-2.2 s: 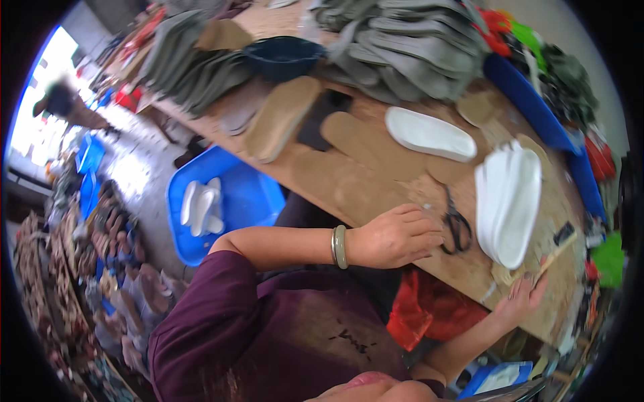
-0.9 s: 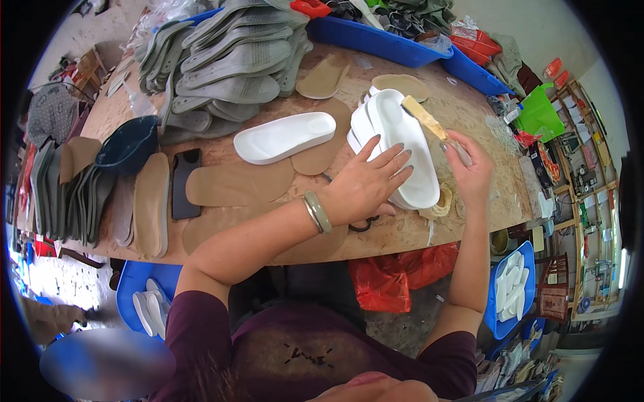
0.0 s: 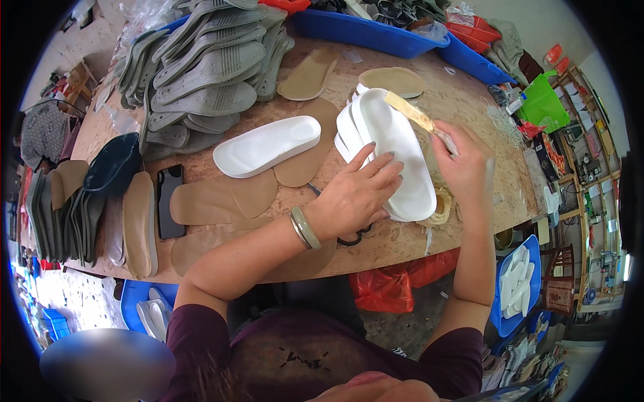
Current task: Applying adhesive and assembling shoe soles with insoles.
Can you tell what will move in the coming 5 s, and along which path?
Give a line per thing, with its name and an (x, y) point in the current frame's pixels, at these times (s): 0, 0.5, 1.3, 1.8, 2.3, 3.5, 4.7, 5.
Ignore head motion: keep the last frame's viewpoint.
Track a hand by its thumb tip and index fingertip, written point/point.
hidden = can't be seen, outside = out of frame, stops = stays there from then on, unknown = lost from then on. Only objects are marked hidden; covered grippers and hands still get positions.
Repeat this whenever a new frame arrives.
wooden-handled brush: (417, 117) (422, 125) (406, 112) (406, 114) (416, 122) (392, 111) (410, 82) (515, 76)
right hand: (439, 138)/(440, 124) (441, 146)/(442, 134) (429, 135)/(430, 123) (431, 134)/(432, 122) (439, 140)/(439, 127) (412, 132)/(417, 123) (422, 105)/(425, 94) (496, 97)/(508, 91)

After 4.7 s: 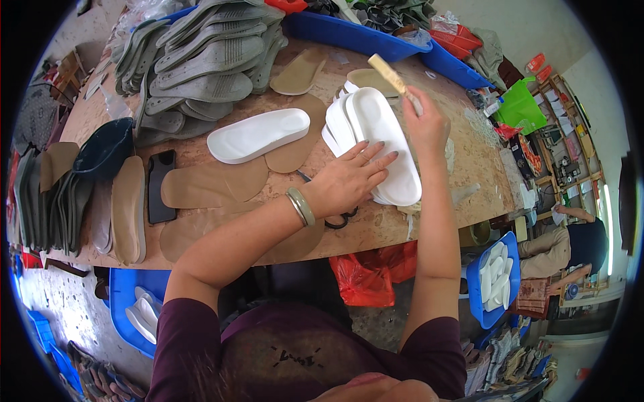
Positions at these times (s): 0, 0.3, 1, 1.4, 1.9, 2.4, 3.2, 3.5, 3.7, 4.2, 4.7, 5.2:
wooden-handled brush: (393, 79) (489, 77) (442, 159) (503, 173) (504, 212) (508, 195) (443, 145) (442, 135) (443, 160) (474, 206) (463, 262) (486, 246)
white shoe sole: (388, 144) (388, 144) (384, 152) (464, 143) (482, 188) (472, 199) stops
white shoe sole: (352, 121) (352, 121) (352, 121) (352, 121) (363, 146) (358, 153) (365, 202) (368, 206) (364, 198) (372, 193) (412, 204) (461, 192)
left hand: (367, 197)/(385, 171) (365, 196)/(386, 171) (358, 212)/(365, 188) (356, 206)/(362, 183) (362, 152)/(330, 122) (346, 147)/(336, 119) (354, 188)/(369, 152) (360, 189)/(376, 155) (356, 182)/(368, 147) (364, 177)/(367, 141) (394, 196)/(390, 156) (428, 234)/(422, 181)
right hand: (403, 100)/(407, 90) (472, 94)/(483, 90) (419, 181)/(422, 182) (474, 182)/(477, 180) (486, 210)/(489, 210) (497, 208)/(499, 207) (466, 160)/(466, 150) (465, 150)/(463, 139) (466, 175)/(465, 165) (471, 248)/(469, 213) (428, 276)/(428, 270) (460, 253)/(465, 252)

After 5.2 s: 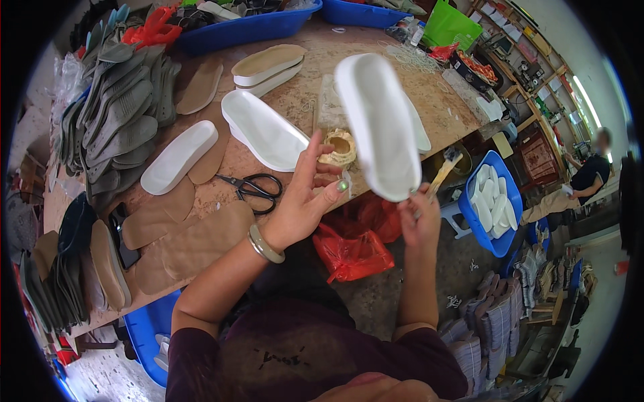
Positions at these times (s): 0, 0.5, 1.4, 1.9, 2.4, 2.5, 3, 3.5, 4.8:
wooden-handled brush: (443, 173) (467, 127) (314, 106) (294, 113) (289, 139) (303, 131) (320, 148) (313, 163) (459, 178)
white shoe sole: (380, 126) (421, 111) (390, 110) stops
white shoe sole: (266, 131) (266, 131) (259, 162) (259, 175) (268, 184) (269, 184) (268, 176) (271, 177) (283, 178)
white shoe sole: hidden hidden (243, 153) (244, 154) (248, 147) (249, 147) (250, 148) (252, 145) (256, 143)
left hand: (341, 184)/(319, 133) (279, 193)/(273, 170) (240, 165)/(242, 144) (245, 181)/(241, 153) (251, 183)/(254, 157) (252, 182)/(256, 157) (254, 180)/(249, 158) (256, 183)/(248, 160) (268, 182)/(266, 160)
right hand: (414, 192)/(422, 187) (450, 139)/(452, 135) (340, 126)/(341, 110) (326, 130)/(317, 115) (328, 146)/(316, 132) (337, 142)/(326, 127) (354, 154)/(350, 139) (346, 163)/(341, 151) (442, 208)/(429, 170)

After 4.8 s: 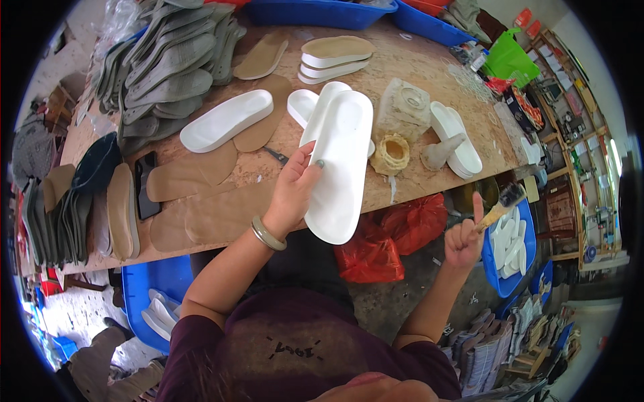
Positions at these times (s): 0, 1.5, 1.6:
wooden-handled brush: (497, 211) (491, 178) (491, 176)
white shoe sole: (339, 168) (470, 149) (470, 148)
white shoe sole: (317, 126) (333, 131) (332, 130)
left hand: (320, 167)/(322, 145) (316, 140)/(296, 129) (321, 140)/(301, 128)
right hand: (476, 236)/(471, 196) (475, 177)/(475, 173) (476, 178)/(476, 173)

